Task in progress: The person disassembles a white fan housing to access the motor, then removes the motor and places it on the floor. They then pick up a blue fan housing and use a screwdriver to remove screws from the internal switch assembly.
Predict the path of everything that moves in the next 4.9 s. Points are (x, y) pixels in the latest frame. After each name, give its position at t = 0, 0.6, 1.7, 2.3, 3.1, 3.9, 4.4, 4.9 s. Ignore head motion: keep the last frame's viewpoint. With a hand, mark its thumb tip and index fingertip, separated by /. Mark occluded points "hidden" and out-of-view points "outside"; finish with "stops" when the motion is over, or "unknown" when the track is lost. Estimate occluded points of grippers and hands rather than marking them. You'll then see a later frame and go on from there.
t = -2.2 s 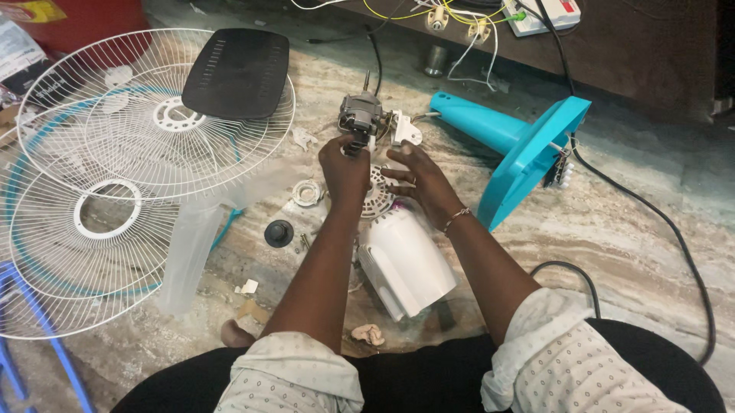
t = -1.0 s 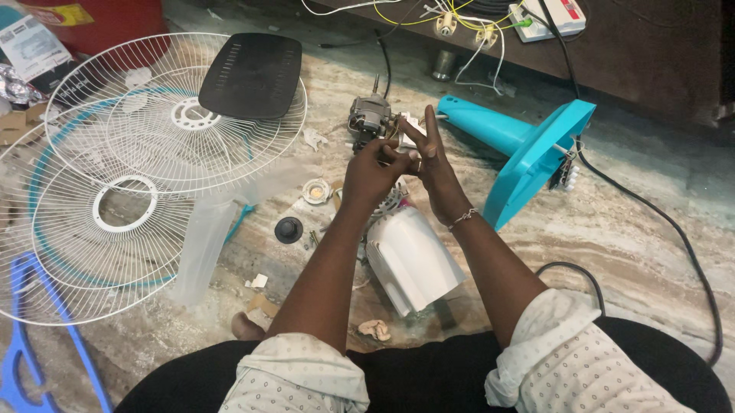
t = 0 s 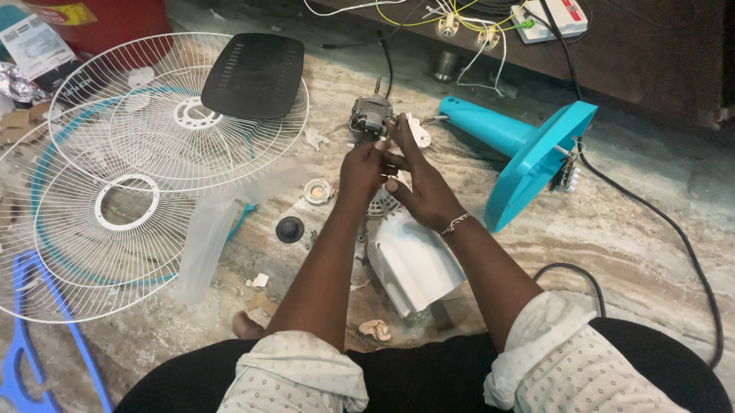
blue fan base: (529, 151) (529, 151) (529, 151) (529, 151) (500, 157) (438, 158) (449, 157) (447, 158)
left hand: (382, 143)/(391, 146) (392, 157)/(391, 146) (381, 131)/(393, 146) (407, 192)/(394, 189) (382, 207)/(367, 208) (386, 195)/(372, 162) (388, 185)/(376, 165) (404, 223)/(376, 229)
right hand: (383, 183)/(403, 117) (378, 191)/(398, 118) (372, 193)/(370, 181) (494, 136)/(497, 118) (459, 157)/(525, 133) (420, 166)/(435, 125) (481, 162)/(470, 169) (414, 210)/(417, 221)

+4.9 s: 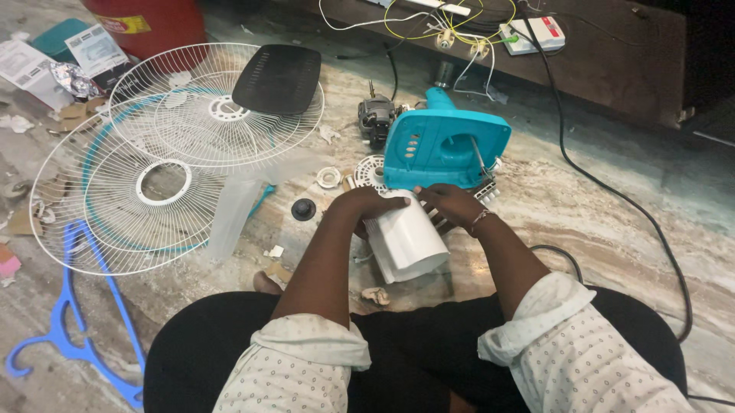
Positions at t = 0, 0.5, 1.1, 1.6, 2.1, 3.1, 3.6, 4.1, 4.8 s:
white motor housing: (405, 237) (365, 129) (341, 88) (342, 68) stops
push-button switch assembly: (486, 190) (486, 190) (486, 190) (486, 190) (486, 189) (464, 171) (436, 156) (439, 172) (426, 181)
left hand: (409, 201)/(383, 210) (314, 114)/(342, 127) (321, 120)/(333, 135) (388, 165)/(382, 148) (400, 164)/(390, 146) (401, 154)/(391, 142) (403, 151)/(394, 140) stops
right hand: (418, 190)/(420, 203) (434, 158)/(417, 160) (428, 153)/(412, 157) (438, 174)/(429, 175) (486, 183)/(511, 197) (481, 157)/(478, 165) (448, 143)/(457, 144) (450, 154)/(453, 164) (433, 165)/(436, 173)

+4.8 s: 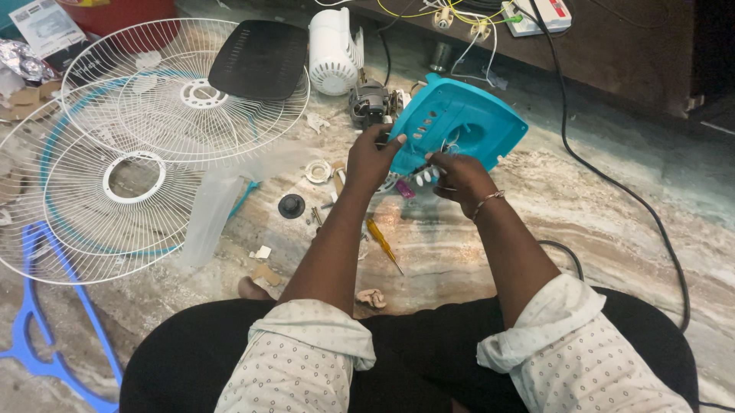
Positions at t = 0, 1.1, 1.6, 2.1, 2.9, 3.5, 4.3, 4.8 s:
blue fan base: (456, 126) (456, 123) (467, 120) (493, 121) (518, 121) (493, 139) (470, 132) (473, 133)
push-button switch assembly: (428, 176) (455, 141) (455, 143) (489, 145) (540, 151) hidden hidden (483, 128)
left hand: (404, 139)/(393, 128) (408, 126)/(397, 113) (428, 134)/(418, 111) (474, 166)/(478, 113) (517, 172)/(517, 141) (518, 196)/(529, 137) (499, 188)/(505, 155) (495, 197)/(510, 164)
right hand: (432, 158)/(435, 165) (459, 129)/(463, 136) (469, 136)/(466, 128) (506, 125)/(496, 127) (548, 111)/(533, 126) (530, 119)/(510, 121) (509, 121)/(477, 120) (504, 128)/(489, 127)

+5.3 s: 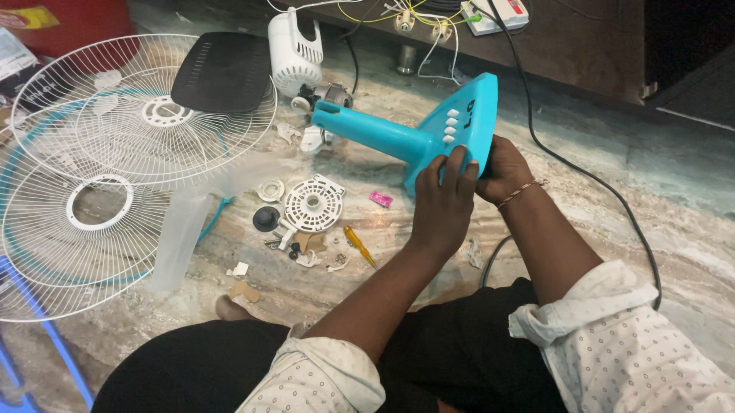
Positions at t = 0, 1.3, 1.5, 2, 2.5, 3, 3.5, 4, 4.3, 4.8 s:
blue fan base: (442, 135) (433, 128) (447, 136) (451, 149) (413, 146) (405, 142) (407, 145) (415, 154) stops
push-button switch assembly: (450, 126) (443, 133) (452, 139) (455, 119) (414, 130) (405, 126) (406, 132) (419, 142) stops
left hand: (466, 192)/(474, 163) (437, 144)/(418, 120) (445, 150)/(428, 124) (429, 132)/(404, 101) (388, 141)/(372, 116) (377, 135)/(364, 112) (377, 147)/(357, 119) (352, 170)/(340, 152) (337, 221)/(334, 217) (297, 235)/(289, 225)
right hand: (475, 131)/(460, 132) (453, 135)/(446, 137) (455, 139)/(475, 141) (465, 127)/(476, 107) (434, 143)/(442, 123) (430, 135)/(435, 126) (420, 162)/(437, 133) (433, 199)/(456, 173) (436, 208)/(446, 211) (356, 262)/(365, 231)

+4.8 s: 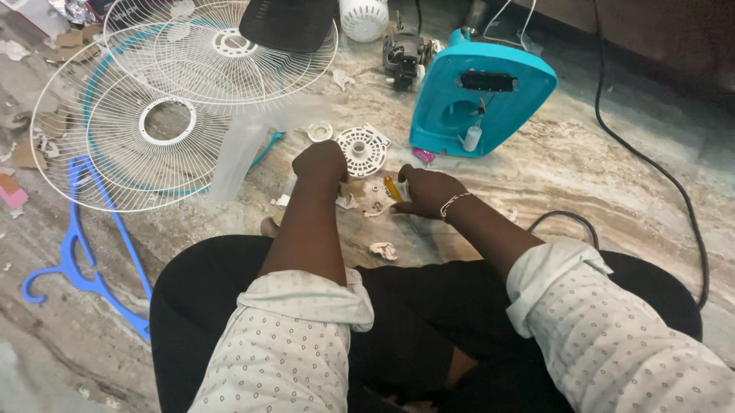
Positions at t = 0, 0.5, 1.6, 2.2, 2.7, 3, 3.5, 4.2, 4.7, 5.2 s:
yellow screwdriver: (394, 190) (406, 175) (405, 170) (409, 175) (412, 180) stops
round white perforated motor cover: (359, 151) (360, 151) (374, 135) (388, 128) stops
brown cardboard scrap: (354, 187) hidden hidden (354, 158) (356, 153) (369, 145) stops
left hand: (343, 180)/(337, 170) (357, 170)/(349, 137) (375, 139)/(363, 127) (333, 170)/(326, 154) (334, 204)/(324, 179) (325, 191)/(320, 185) (333, 175)/(339, 169) (304, 188)/(301, 184) (333, 166)/(325, 167) (446, 103)/(427, 52)
right hand: (396, 212)/(408, 185) (415, 190)/(421, 182) (408, 186)/(417, 170) (374, 194)/(369, 191) (371, 192)/(365, 180) (362, 197)/(354, 184) (356, 210)/(344, 197) (361, 207)/(352, 198) (365, 212)/(358, 202) (378, 188)/(375, 181)

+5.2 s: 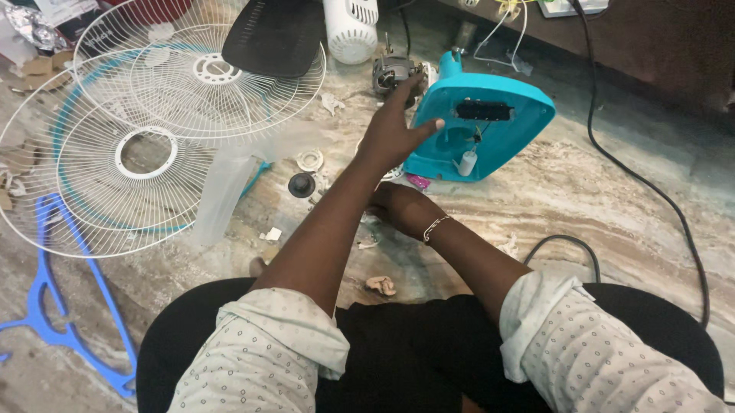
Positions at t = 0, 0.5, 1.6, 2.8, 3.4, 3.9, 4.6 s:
blue fan base: (474, 123) (482, 122) (481, 85) (457, 82) (456, 83) (443, 67) (426, 44)
push-button switch assembly: (482, 110) (494, 111) (484, 52) (455, 49) (454, 50) (438, 27) (421, 10)
left hand: (440, 125)/(418, 74) (461, 120)/(451, 89) (443, 62)/(434, 53) (416, 53)/(412, 55) (415, 55)/(411, 54) (397, 40)/(395, 38) (382, 32)/(377, 28)
right hand: (372, 212)/(369, 205) (384, 198)/(387, 188) (404, 167)/(408, 163) (412, 154)/(410, 163) (399, 155)/(401, 167) (428, 228)/(404, 219) (513, 125)/(509, 94)

